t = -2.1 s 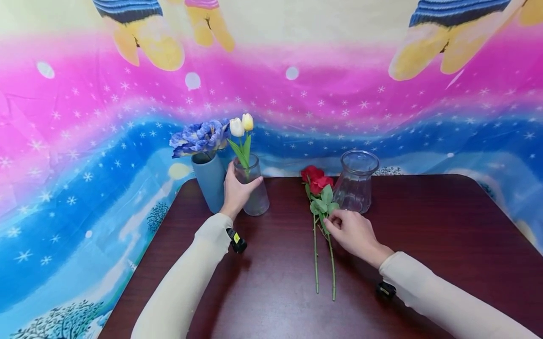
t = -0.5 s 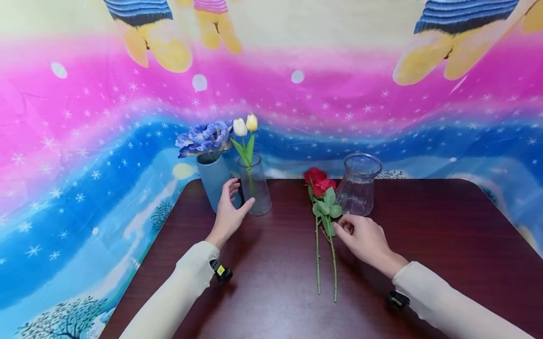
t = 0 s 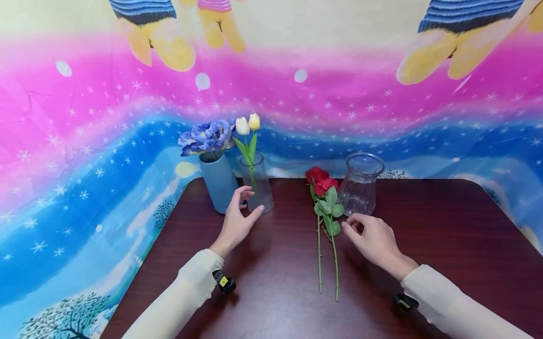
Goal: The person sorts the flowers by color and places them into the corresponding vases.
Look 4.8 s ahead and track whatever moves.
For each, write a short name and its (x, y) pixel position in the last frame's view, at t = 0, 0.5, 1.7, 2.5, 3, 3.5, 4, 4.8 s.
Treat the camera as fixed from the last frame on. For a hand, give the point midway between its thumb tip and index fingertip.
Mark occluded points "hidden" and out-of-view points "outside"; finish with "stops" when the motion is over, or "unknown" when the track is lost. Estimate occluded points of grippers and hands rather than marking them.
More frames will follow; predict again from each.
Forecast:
wide clear glass vase: (360, 186) (360, 186) (360, 186) (361, 186) (371, 192) (386, 207) (398, 221) (402, 225)
left hand: (259, 197) (280, 208) (321, 219) (331, 222) (336, 225) (343, 238) (348, 248) (352, 256)
right hand: (348, 228) (358, 219) (369, 174) (364, 172) (374, 178) (390, 196) (402, 211) (408, 215)

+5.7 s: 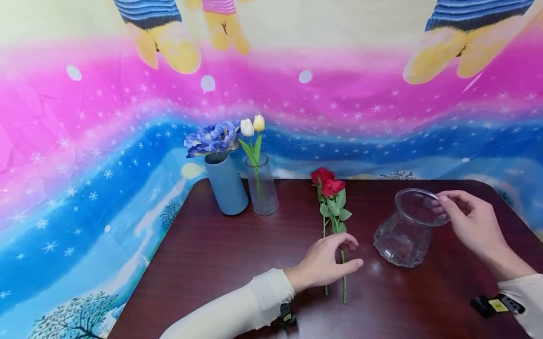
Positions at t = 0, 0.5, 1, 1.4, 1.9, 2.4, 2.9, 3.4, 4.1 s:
red rose with long stem: (324, 214) (324, 214) (324, 214) (324, 214) (324, 214) (323, 214) (324, 214) (336, 206) (358, 171)
left hand: (364, 257) (356, 249) (337, 237) (328, 234) (328, 238) (325, 238) (330, 237) (340, 241) (365, 210)
right hand: (442, 199) (445, 207) stops

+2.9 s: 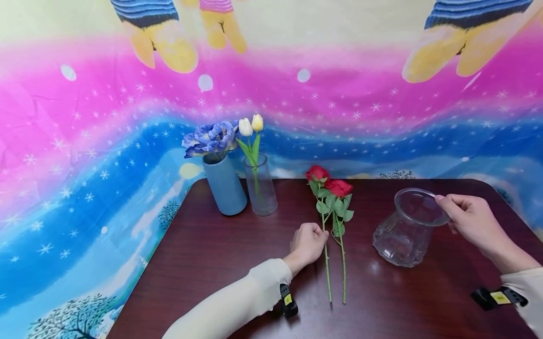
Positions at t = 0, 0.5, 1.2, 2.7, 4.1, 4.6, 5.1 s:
red rose with long stem: (323, 215) (335, 207) (358, 171) (399, 103) (421, 160) (410, 174) (409, 173)
left hand: (329, 237) (339, 241) (364, 211) (413, 147) (424, 202) (423, 208) (408, 206)

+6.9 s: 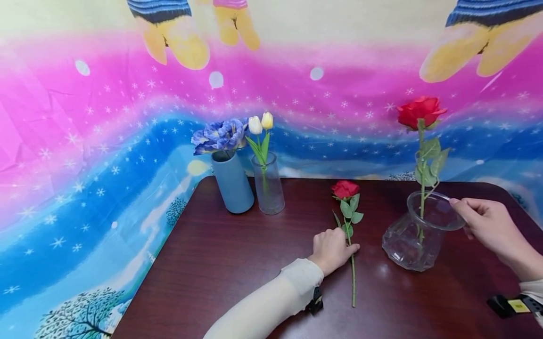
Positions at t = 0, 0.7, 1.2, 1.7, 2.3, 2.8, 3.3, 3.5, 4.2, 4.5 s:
red rose with long stem: (348, 231) (349, 230) (347, 228) (346, 225) (348, 222) (352, 207) (356, 189) (356, 182) (385, 140) (405, 123)
left hand: (355, 251) (353, 249) (348, 247) (347, 245) (352, 242) (358, 231) (363, 216) (364, 210) (395, 178) (414, 165)

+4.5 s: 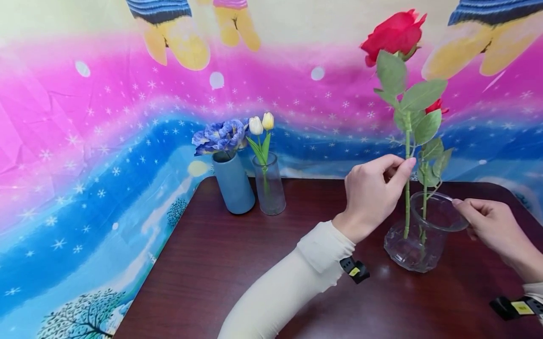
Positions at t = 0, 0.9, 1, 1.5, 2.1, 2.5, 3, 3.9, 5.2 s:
red rose with long stem: (407, 123) (424, 120) (425, 125) (435, 155) (426, 179) (417, 196) stops
left hand: (417, 165) (437, 157) (437, 159) (439, 184) (434, 208) (431, 211) (417, 214) (384, 219) (353, 228)
right hand: (467, 214) (464, 213) (463, 213) (467, 213) (463, 213) (465, 213) (467, 213) (463, 214) (437, 223)

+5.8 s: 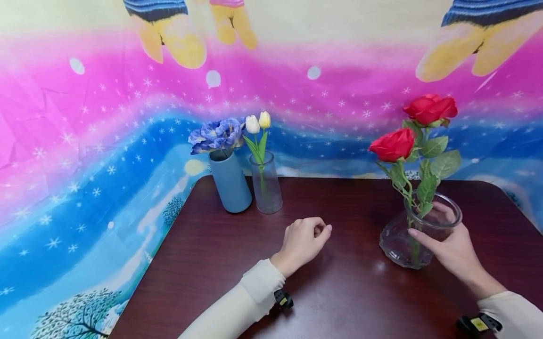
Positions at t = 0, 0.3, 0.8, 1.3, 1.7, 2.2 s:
wide clear glass vase: (419, 231) (419, 232) (416, 216) (393, 202) (376, 194) (369, 189)
red rose with long stem: (425, 171) (426, 172) (429, 154) (406, 145) (399, 142) (396, 142)
red rose with long stem: (408, 195) (409, 196) (407, 178) (383, 165) (367, 160) (359, 157)
left hand: (332, 231) (325, 232) (312, 228) (302, 225) (296, 225) (288, 223)
right hand: (423, 217) (423, 218) (419, 203) (396, 190) (378, 181) (371, 173)

